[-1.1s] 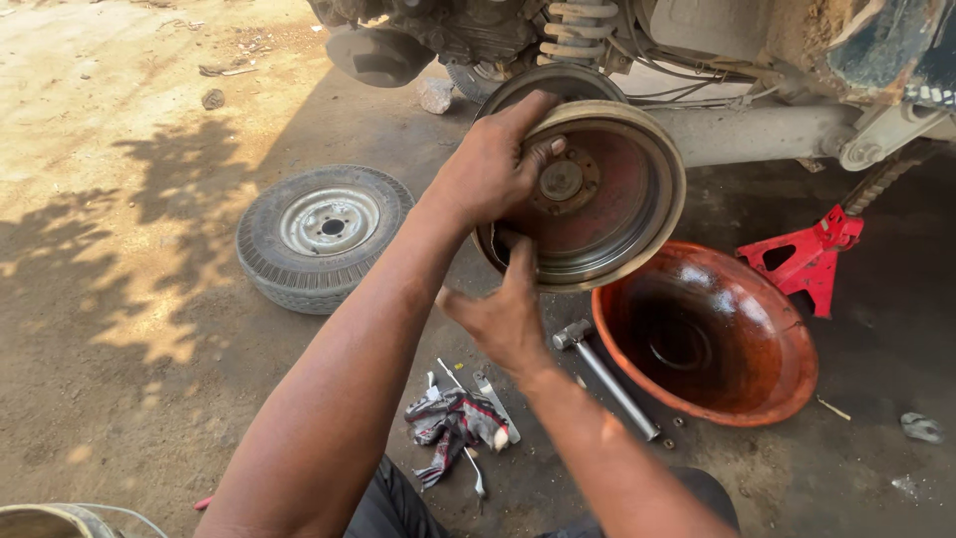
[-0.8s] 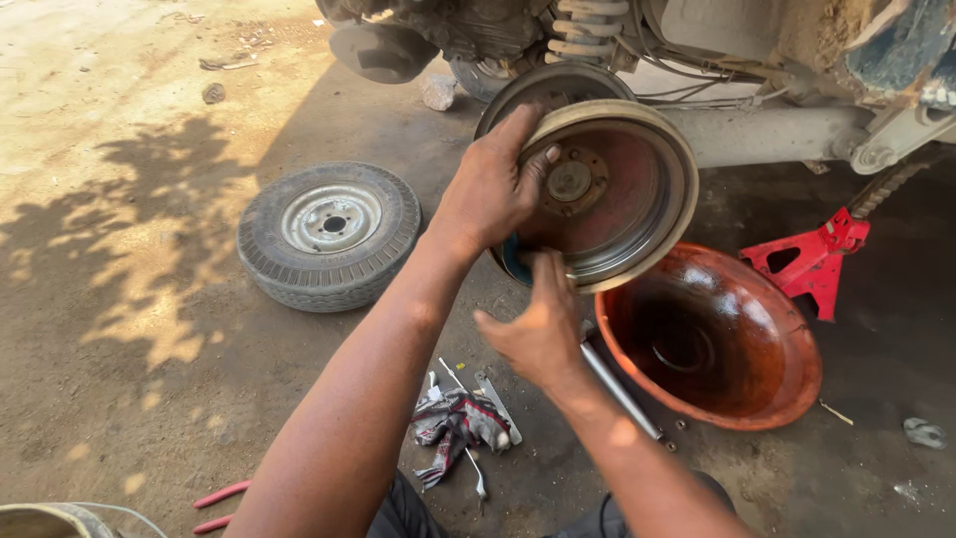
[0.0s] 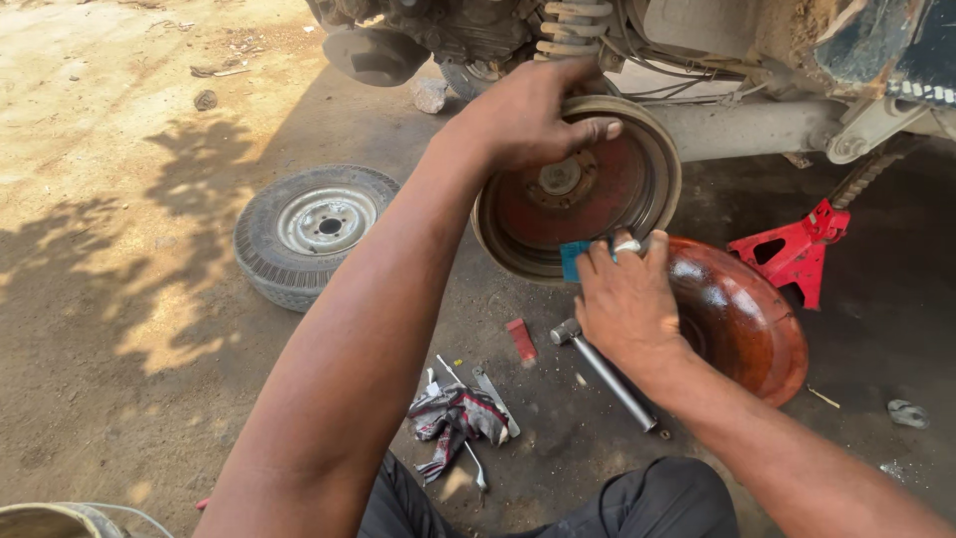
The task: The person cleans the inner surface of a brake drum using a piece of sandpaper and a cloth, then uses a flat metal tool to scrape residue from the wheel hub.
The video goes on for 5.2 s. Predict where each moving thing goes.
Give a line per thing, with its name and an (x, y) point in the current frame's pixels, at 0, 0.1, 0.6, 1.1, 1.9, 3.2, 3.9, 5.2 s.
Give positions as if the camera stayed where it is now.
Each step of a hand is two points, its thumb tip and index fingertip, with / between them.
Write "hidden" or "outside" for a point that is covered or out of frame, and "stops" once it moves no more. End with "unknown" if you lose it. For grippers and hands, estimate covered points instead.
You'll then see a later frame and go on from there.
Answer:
metal brake drum: (577, 190) (579, 183) (589, 185) (577, 188) (578, 187) (579, 202) (579, 188) (610, 185)
blue sandpaper piece: (577, 260) (574, 257) (542, 259) (505, 237) (518, 255) (504, 252) (580, 262) (574, 278)
left hand: (613, 128)/(599, 84) (619, 127)/(606, 90) (538, 146)/(530, 124) (591, 131)/(580, 95) (511, 186)/(494, 148) (542, 154)/(543, 100) (586, 124)/(574, 62) (617, 120)/(606, 89)
right hand: (578, 304)/(586, 258) (558, 302)/(575, 248) (520, 308)/(556, 251) (477, 297)/(520, 247) (504, 312)/(535, 252) (459, 297)/(510, 255) (569, 298)/(587, 258) (563, 318)/(581, 261)

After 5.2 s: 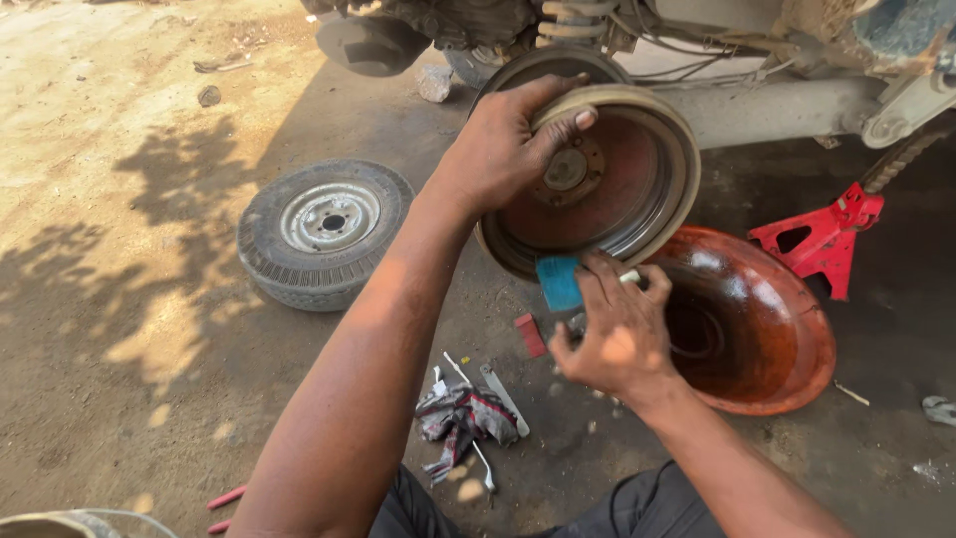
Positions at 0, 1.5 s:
blue sandpaper piece: (560, 281) (507, 262)
left hand: (591, 113)/(579, 78) (516, 134)/(507, 108)
right hand: (551, 324)/(566, 263) (509, 329)/(525, 255)

